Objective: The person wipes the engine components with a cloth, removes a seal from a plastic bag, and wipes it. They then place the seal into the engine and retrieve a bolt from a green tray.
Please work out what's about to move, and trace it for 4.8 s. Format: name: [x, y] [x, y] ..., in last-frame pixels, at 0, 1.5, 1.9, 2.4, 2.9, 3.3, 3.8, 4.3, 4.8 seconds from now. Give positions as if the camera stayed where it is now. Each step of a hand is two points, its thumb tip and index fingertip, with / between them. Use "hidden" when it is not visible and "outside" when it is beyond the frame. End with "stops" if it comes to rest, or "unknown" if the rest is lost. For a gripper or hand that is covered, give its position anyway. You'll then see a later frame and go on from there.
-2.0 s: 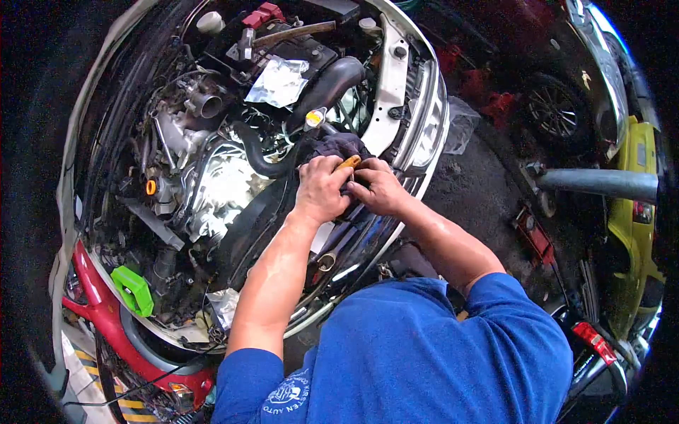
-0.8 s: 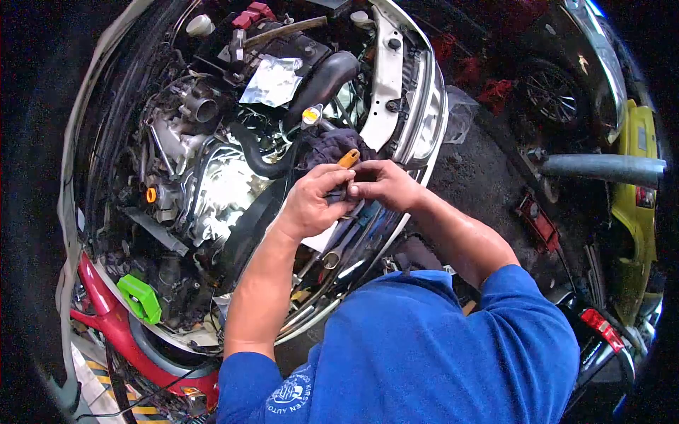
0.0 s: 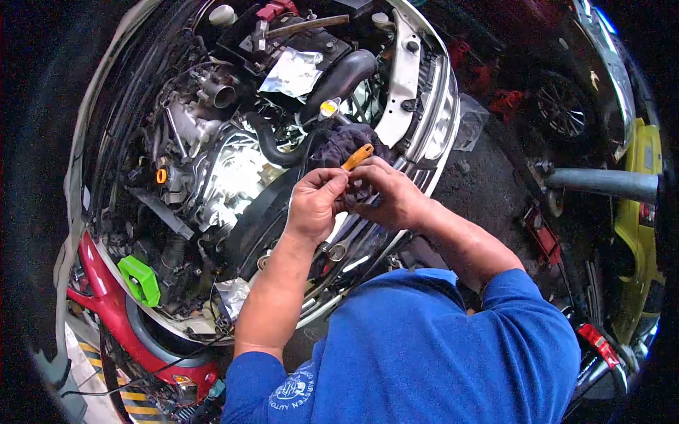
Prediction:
dark purple cloth: [345, 147] [345, 147] [345, 147] [345, 147] [330, 148] [329, 146] [322, 141] [321, 134] [322, 132]
left hand: [343, 183]/[342, 173] [352, 201]/[346, 170] [339, 185]/[337, 171] [326, 165]/[319, 146] [326, 163]/[322, 158] [327, 163]/[322, 159] [325, 158]/[322, 152] [329, 155]/[325, 149] [330, 164]/[327, 142]
right hand: [355, 211]/[353, 180] [374, 184]/[365, 169] [357, 193]/[352, 171] [359, 153]/[363, 148] [347, 150]/[337, 146] [351, 148]/[342, 144] [346, 157]/[333, 131] [342, 153]/[334, 137] [335, 155]/[339, 127]

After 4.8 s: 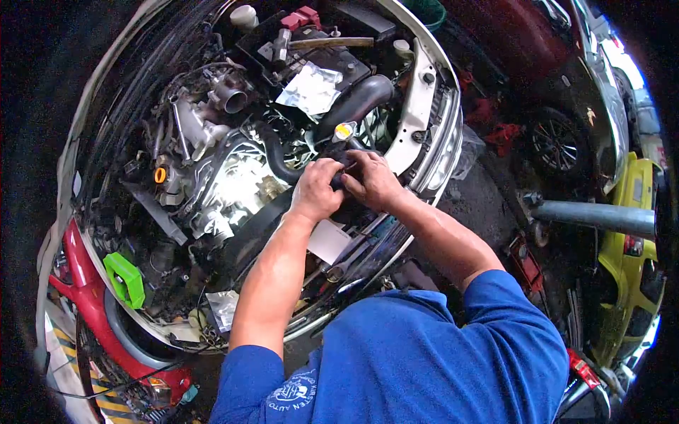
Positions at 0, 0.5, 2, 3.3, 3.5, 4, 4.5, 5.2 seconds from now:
dark purple cloth: [339, 156] [348, 159] [345, 171] stops
ring-shaped seal: hidden hidden [334, 174] [263, 240] [257, 237] [237, 190] [235, 186] [235, 185]
left hand: [341, 187]/[341, 165] [352, 180]/[347, 161] [328, 207]/[311, 181] [272, 250]/[249, 232] [269, 247]/[246, 226] [231, 198]/[232, 194] [228, 190]/[231, 188] [230, 190]/[232, 187]
right hand: [347, 179]/[354, 152] [363, 172]/[360, 152] [352, 161]/[331, 180] [268, 255]/[262, 226] [262, 250]/[255, 222] [232, 181]/[237, 183] [233, 176]/[242, 188] [240, 179]/[240, 184]

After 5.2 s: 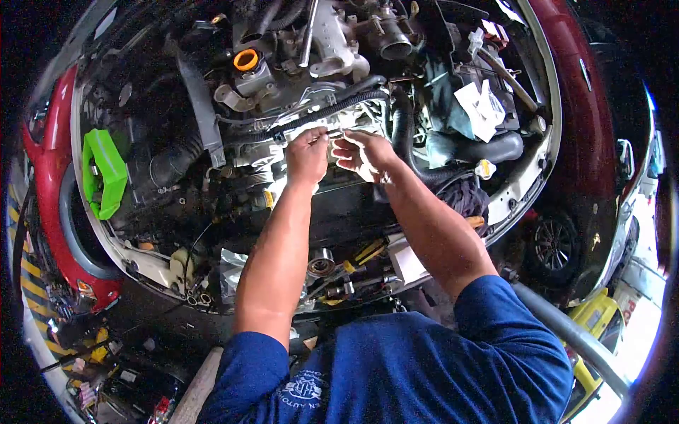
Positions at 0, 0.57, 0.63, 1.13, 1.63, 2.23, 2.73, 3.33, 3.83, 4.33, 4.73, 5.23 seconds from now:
ring-shaped seal: [335, 135] [338, 138] [335, 138] [354, 131] [336, 132] [334, 134] [332, 137] [334, 132] [371, 121] [444, 156] [401, 125] [408, 134]
left hand: [326, 137]/[327, 134] [329, 135]/[327, 132] [325, 135]/[325, 132] [311, 134]/[318, 128] [331, 127]/[332, 132] [332, 137]/[327, 135] [320, 141]/[321, 136] [323, 135]/[326, 130] [348, 125]/[348, 112] [437, 172]/[426, 137] [392, 142]/[384, 125] [249, 201]/[240, 197]
right hand: [347, 132]/[339, 136] [343, 138]/[339, 132] [343, 139]/[340, 131] [356, 126]/[349, 137] [343, 125]/[342, 140] [341, 144]/[345, 133] [344, 147]/[345, 136] [347, 141]/[346, 133] [395, 140]/[389, 120] [462, 172]/[450, 149] [411, 138]/[414, 119] [425, 130]/[416, 119]

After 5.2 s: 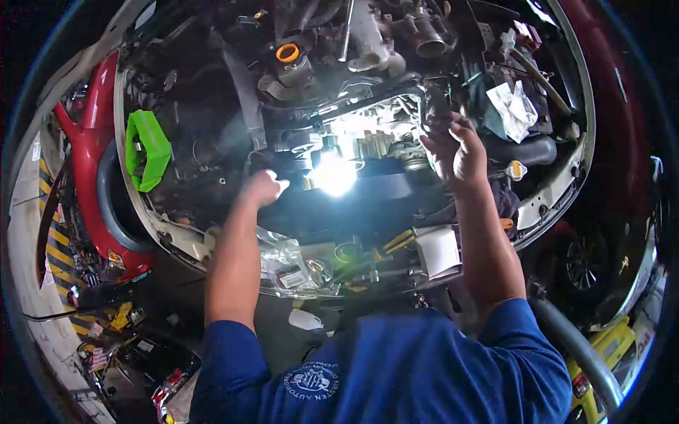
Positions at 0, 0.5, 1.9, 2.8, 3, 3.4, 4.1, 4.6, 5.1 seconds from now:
ring-shaped seal: [439, 128] [439, 131] [424, 157] [414, 162] [415, 162] [415, 162] stops
handheld work light: [324, 176] [323, 176] [252, 165] [261, 175] stops
left hand: [287, 184]/[278, 180] [279, 192]/[274, 190] [245, 223]/[227, 213] [249, 224]/[234, 217] [248, 222]/[232, 218] [243, 222]/[230, 213] [243, 218]/[228, 212] [240, 215]/[225, 205] [238, 216]/[228, 201]
right hand: [455, 125]/[448, 115] [455, 131]/[450, 120] [441, 155]/[441, 144] [430, 159]/[428, 149] [429, 160]/[430, 149] [428, 158]/[428, 148] stops

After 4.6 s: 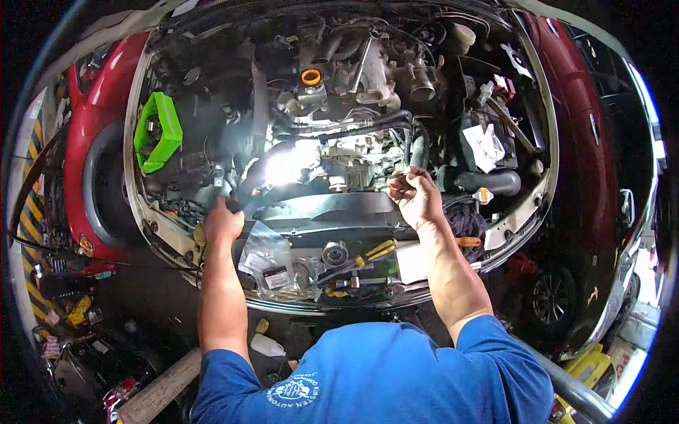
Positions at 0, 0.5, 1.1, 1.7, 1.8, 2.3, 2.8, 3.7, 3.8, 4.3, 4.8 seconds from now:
ring-shaped seal: [400, 179] [398, 177] [397, 178] [380, 174] [379, 174] [387, 174] [372, 161] [374, 162] [373, 158] [366, 152] [365, 149]
left hand: [238, 210]/[225, 199] [237, 209]/[229, 195] [240, 211]/[229, 200] [242, 214]/[232, 200] [242, 212]/[231, 198] [244, 212]/[231, 196] [269, 195]/[258, 181] [327, 194]/[321, 184] [338, 179]/[333, 174] [359, 145]/[361, 150] [361, 142]/[360, 144]
right hand: [412, 177]/[412, 169] [410, 176]/[410, 168] [408, 175]/[409, 169] [390, 170]/[391, 162] [390, 170]/[390, 163] [395, 168]/[395, 164] [370, 157]/[375, 149] [373, 156]/[370, 158] [375, 151]/[371, 153] [372, 144]/[369, 147] [371, 142]/[369, 143]

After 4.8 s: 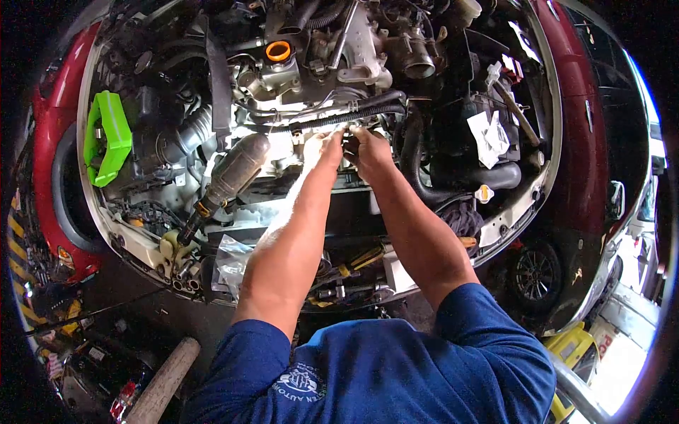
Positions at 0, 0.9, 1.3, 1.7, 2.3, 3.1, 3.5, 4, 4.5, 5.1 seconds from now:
left hand: [342, 127]/[340, 127] [335, 149]/[335, 145] [331, 142]/[328, 139] [326, 139]/[334, 141] [340, 128]/[350, 135] [339, 128]/[343, 133] [342, 133]/[343, 135] [342, 131]/[345, 133] [345, 126]/[347, 130] [344, 124]/[340, 127]
right hand: [355, 128]/[352, 128] [348, 156]/[346, 142] [353, 155]/[352, 144] [352, 155]/[352, 146] [357, 132]/[353, 133] [355, 129]/[353, 130] [355, 128]/[353, 129] [353, 130]/[351, 134] [354, 130]/[353, 133] [356, 127]/[353, 127]

